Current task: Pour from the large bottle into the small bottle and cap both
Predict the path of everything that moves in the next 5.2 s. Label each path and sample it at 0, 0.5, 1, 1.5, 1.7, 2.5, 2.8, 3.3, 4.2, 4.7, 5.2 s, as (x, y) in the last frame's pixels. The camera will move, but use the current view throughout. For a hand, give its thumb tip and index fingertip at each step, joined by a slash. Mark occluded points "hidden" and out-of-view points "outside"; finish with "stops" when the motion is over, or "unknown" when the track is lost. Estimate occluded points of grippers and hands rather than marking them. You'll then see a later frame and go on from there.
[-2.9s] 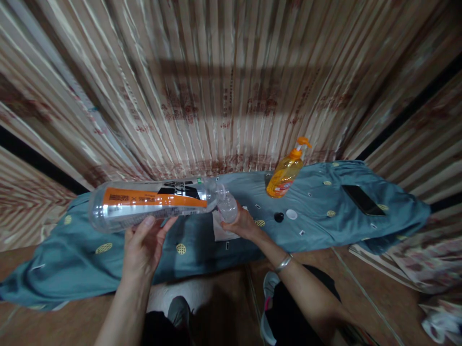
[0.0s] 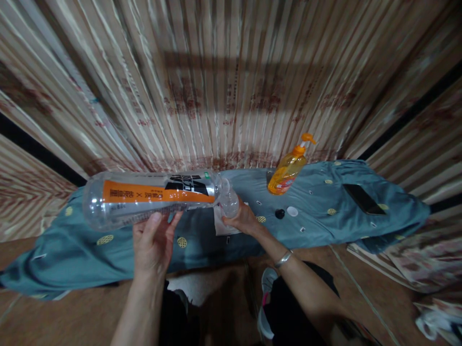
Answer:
left hand: (164, 210)/(156, 212) (164, 209)/(157, 208) (171, 210)/(163, 209) (186, 210)/(173, 211) (186, 210)/(172, 213) (187, 207)/(173, 203) (186, 206)/(173, 202) (185, 206)/(168, 200) (192, 204)/(170, 193) (193, 205)/(171, 192) (195, 205)/(173, 191)

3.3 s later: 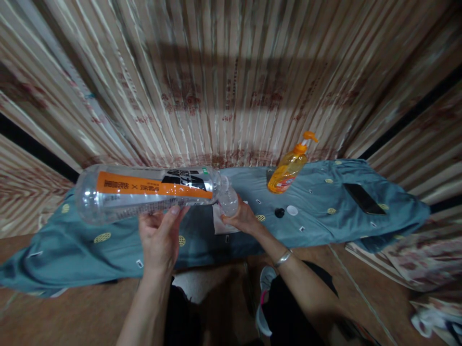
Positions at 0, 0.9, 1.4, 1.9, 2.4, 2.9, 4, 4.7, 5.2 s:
left hand: (183, 205)/(165, 198) (191, 203)/(168, 191) (191, 203)/(168, 190) (193, 203)/(171, 189) (195, 203)/(171, 189) (197, 202)/(167, 185) (196, 203)/(166, 192) stops

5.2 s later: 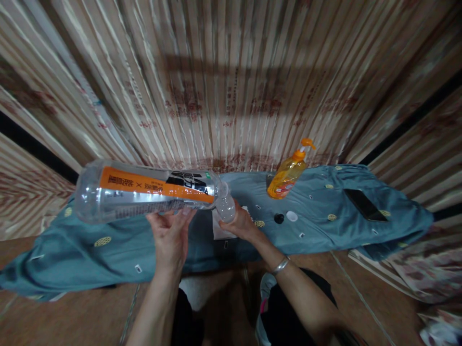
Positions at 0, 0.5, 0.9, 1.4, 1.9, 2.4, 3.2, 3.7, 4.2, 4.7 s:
large clear bottle with orange label: (145, 191) (144, 191) (143, 190) (144, 189) (144, 188) (146, 185) (147, 184) (148, 180) stops
left hand: (192, 207)/(168, 200) (192, 208)/(167, 203) (193, 208)/(167, 200) (196, 206)/(163, 187) (195, 205)/(163, 187) (196, 204)/(163, 186) (195, 204)/(166, 193) (196, 202)/(164, 183) (194, 202)/(165, 188) (194, 201)/(164, 183)

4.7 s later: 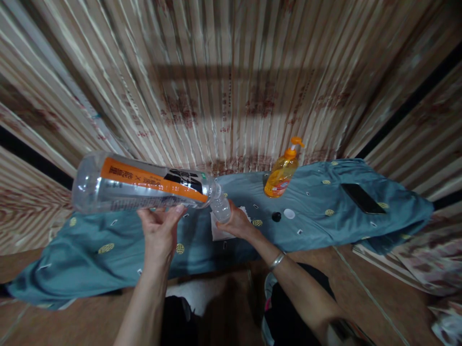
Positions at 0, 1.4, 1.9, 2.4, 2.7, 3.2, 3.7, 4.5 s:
large clear bottle with orange label: (141, 185) (146, 176) (144, 177) (145, 174) (147, 172) (147, 171) (147, 169) (142, 164)

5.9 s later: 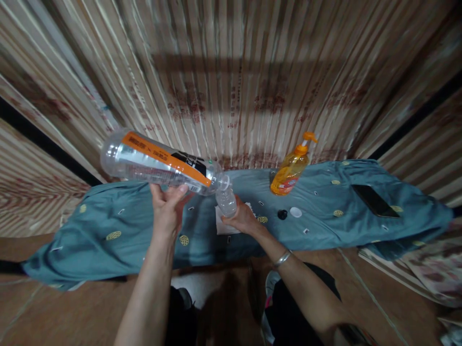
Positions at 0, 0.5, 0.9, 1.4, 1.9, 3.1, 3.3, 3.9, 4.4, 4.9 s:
large clear bottle with orange label: (162, 164) (187, 188) (190, 188) (196, 179) (180, 193) stops
black bottle cap: (282, 214) (282, 214) (282, 214) (282, 214) (282, 214) (280, 214) (280, 214) (241, 187) (223, 193) hidden
left hand: (189, 187)/(168, 177) (175, 200)/(189, 194) (193, 208)/(199, 204) (195, 187)/(192, 185) (189, 203)/(184, 199) unknown
right hand: (222, 218)/(225, 199) (222, 217)/(225, 201) (223, 217)/(225, 199) (223, 217)/(226, 200) (223, 217)/(226, 199) (254, 214)/(258, 192) (279, 220)/(274, 206) (239, 194)/(237, 186) (226, 198)/(230, 193) (224, 200)/(228, 196)

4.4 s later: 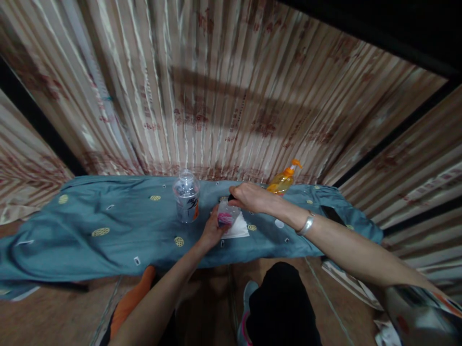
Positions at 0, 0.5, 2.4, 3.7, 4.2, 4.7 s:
small clear bottle with pink label: (227, 212) (226, 213) (227, 214) (224, 211) (226, 216) (225, 222)
white paper tissue: (234, 226) (234, 226) (234, 226) (238, 227) (230, 208) (227, 213)
left hand: (229, 224)/(224, 205) (228, 225)/(223, 206) (228, 224)/(223, 206) (227, 221)/(219, 209) (228, 219)/(225, 211) (230, 229)/(224, 219)
right hand: (229, 203)/(232, 199) (227, 205)/(231, 202) (226, 203)/(230, 193) (244, 219)/(245, 222) (232, 213)/(234, 197) (225, 214)/(224, 202)

